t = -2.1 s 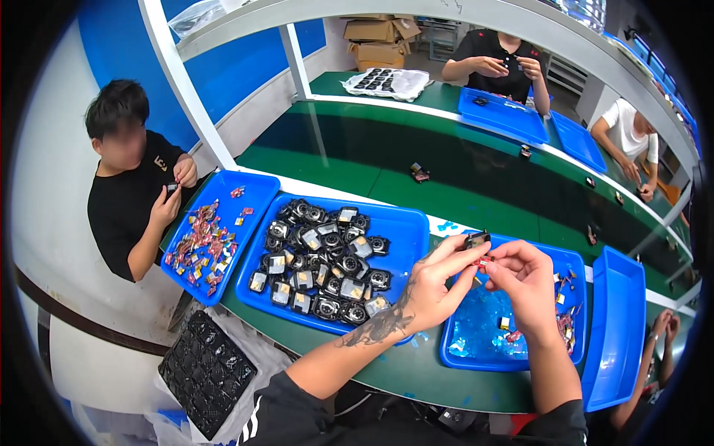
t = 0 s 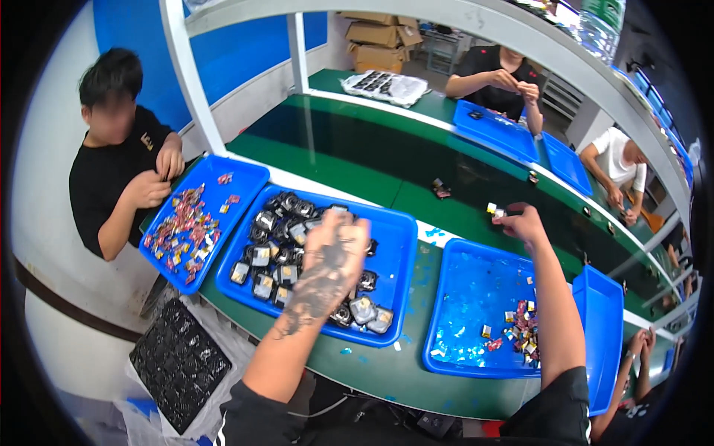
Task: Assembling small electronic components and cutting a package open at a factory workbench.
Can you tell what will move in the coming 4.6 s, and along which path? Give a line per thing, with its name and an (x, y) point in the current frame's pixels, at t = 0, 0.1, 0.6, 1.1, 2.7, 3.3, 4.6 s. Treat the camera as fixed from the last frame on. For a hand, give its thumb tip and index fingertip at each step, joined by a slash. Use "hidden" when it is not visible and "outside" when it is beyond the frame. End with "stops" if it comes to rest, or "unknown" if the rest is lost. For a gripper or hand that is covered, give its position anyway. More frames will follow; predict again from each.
black plastic housing with wired battery: (499, 214) (501, 223) (539, 227) stops
black plastic housing: hidden (339, 214) (394, 209) (428, 260) (441, 267) (435, 279) (440, 270)
small circuit board with wired battery: hidden hidden (487, 334) (489, 336) (462, 302) (453, 295) (458, 292)
left hand: (359, 241)/(360, 228) (344, 246)/(346, 228) (385, 207)/(380, 202) (434, 253)/(433, 251) (459, 308)/(459, 297) (449, 308)/(447, 299) (456, 300)/(456, 292)
right hand: (497, 222)/(506, 209) (498, 227)/(507, 215) (532, 244)/(532, 239) (491, 343)/(499, 330) (482, 308)/(474, 304) (457, 294)/(462, 293) (480, 285)/(484, 283)

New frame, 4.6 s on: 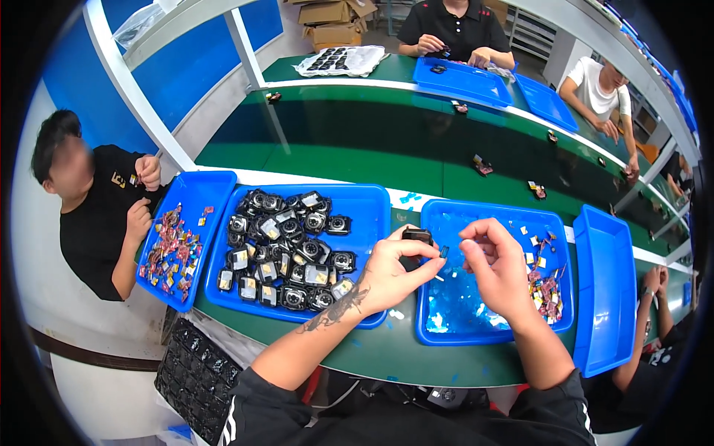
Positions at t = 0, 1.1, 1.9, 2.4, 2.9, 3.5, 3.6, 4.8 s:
black plastic housing: (416, 237) (418, 237) (413, 235) (431, 246) (428, 233) (443, 233) (440, 233) (430, 221)
small circuit board with wired battery: (442, 258) (446, 254) (438, 246) (454, 264) (485, 279) (441, 252) (439, 252) (437, 255)
left hand: (440, 266)/(439, 257) (441, 262)/(441, 253) (437, 255)/(436, 250) (448, 268)/(454, 266) (429, 244)/(428, 211) (437, 252)/(445, 217) (436, 252)/(444, 218) (425, 237)/(417, 192)
right hand: (461, 246)/(466, 243) (460, 253)/(460, 246) (470, 268)/(470, 260) (457, 267)/(456, 250) (489, 254)/(491, 246) (447, 247)/(449, 240) (446, 247)/(447, 240) (441, 235)/(448, 209)

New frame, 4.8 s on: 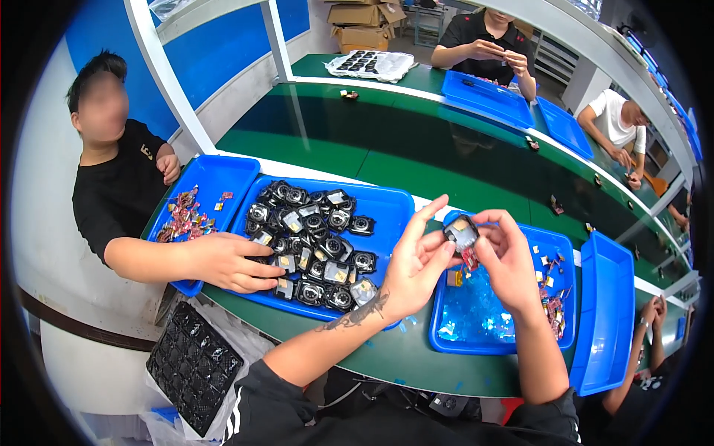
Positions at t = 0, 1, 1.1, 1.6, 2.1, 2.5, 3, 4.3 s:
black plastic housing: (461, 232) (456, 249) (456, 250) (457, 247) (461, 235) (477, 221) (460, 182) hidden
small circuit board with wired battery: (463, 265) (469, 265) (470, 255) (467, 254) (470, 235) hidden hidden hidden
left hand: (455, 246)/(451, 202) (458, 268)/(464, 254) (462, 267)/(466, 261) (461, 269)/(463, 257) (459, 252)/(465, 224) (474, 238)/(465, 194) (432, 219)/(421, 189) (467, 173)/(475, 191)
right hand: (469, 246)/(478, 222) (480, 261)/(480, 255) (479, 262)/(481, 251) (475, 261)/(481, 239) (469, 246)/(483, 214) (478, 234)/(487, 198) (472, 184)/(476, 160) (472, 211)/(467, 201)

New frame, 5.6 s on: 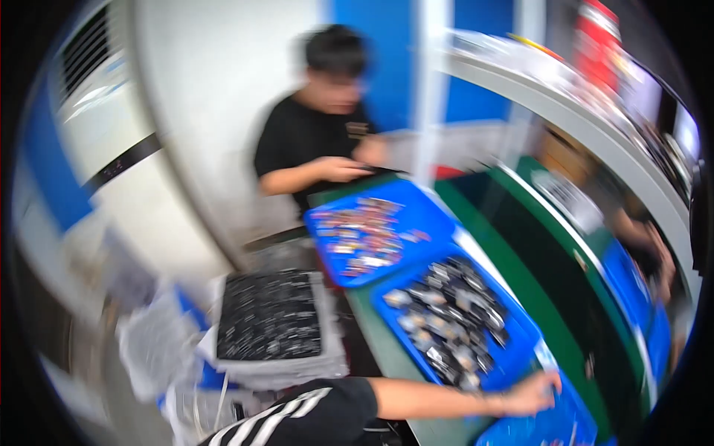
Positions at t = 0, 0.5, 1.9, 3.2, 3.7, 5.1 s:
black plastic housing: (553, 387) hidden (539, 387) (532, 403) (532, 399) (562, 396)
small circuit board with wired battery: hidden hidden (549, 396) (542, 416) (547, 410) (559, 412)
left hand: (550, 403)/(557, 390) (537, 419)/(550, 414) (548, 395)/(546, 399) (540, 416)/(543, 412) (545, 410)/(544, 407) (557, 399)/(558, 388)
right hand: outside outside (557, 407)/(560, 404) (553, 410)/(557, 409) (548, 428)/(557, 420) (559, 418)/(562, 414)

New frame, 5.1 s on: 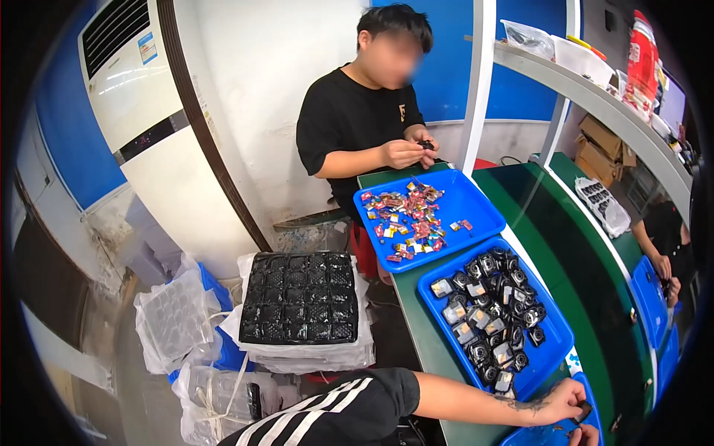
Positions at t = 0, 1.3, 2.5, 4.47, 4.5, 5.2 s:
black plastic housing: (582, 409) (580, 421) (572, 420) (584, 372) (585, 370) (615, 412)
small circuit board with wired battery: (577, 425) (559, 431) (561, 435) hidden hidden hidden
left hand: (577, 412)/(580, 400) (568, 423)/(578, 416) (561, 430)/(569, 426) (575, 376)/(589, 354) (574, 372)/(589, 352) (559, 329)/(565, 322)
right hand: (577, 431)/(580, 428) (577, 425)/(582, 430) (575, 435)/(575, 431) (588, 379)/(599, 367) (592, 376)/(602, 365) (603, 439)/(606, 438)

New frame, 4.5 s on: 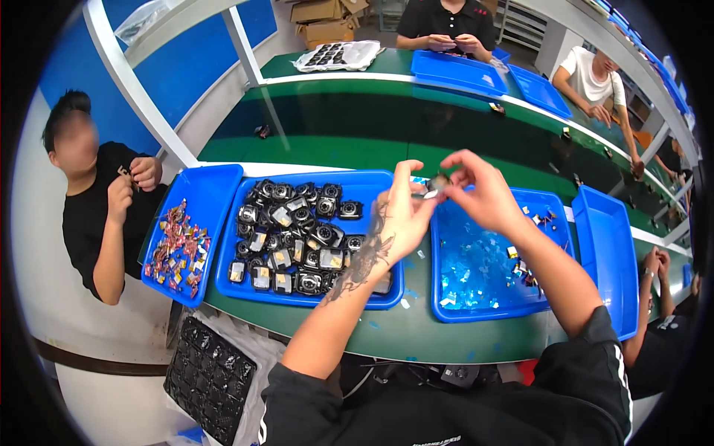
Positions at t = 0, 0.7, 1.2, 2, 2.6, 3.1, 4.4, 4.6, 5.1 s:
black plastic housing: (437, 185) (526, 174) stops
black plastic housing: hidden (366, 195) (449, 205) (463, 250) (482, 246) (467, 241) (466, 258) (471, 246) (469, 241)
small circuit board with wired battery: hidden hidden hidden (483, 261) (511, 248) (490, 260) (490, 282) (487, 259) (490, 258)
left hand: (428, 198)/(421, 170) (368, 187)/(370, 175) (461, 214)/(462, 205) (475, 269)/(484, 257) (506, 252)/(494, 253) (485, 251)/(488, 253) (482, 285)/(482, 274) (482, 266)/(482, 257) (485, 259)/(486, 251)
right hand: (454, 180)/(454, 163) (548, 196)/(550, 192) (562, 219)/(562, 212) (507, 247)/(497, 229) (512, 255)/(516, 238) (495, 263)/(501, 253) (492, 269)/(487, 279) (489, 251)/(487, 255) (499, 250)/(496, 241)

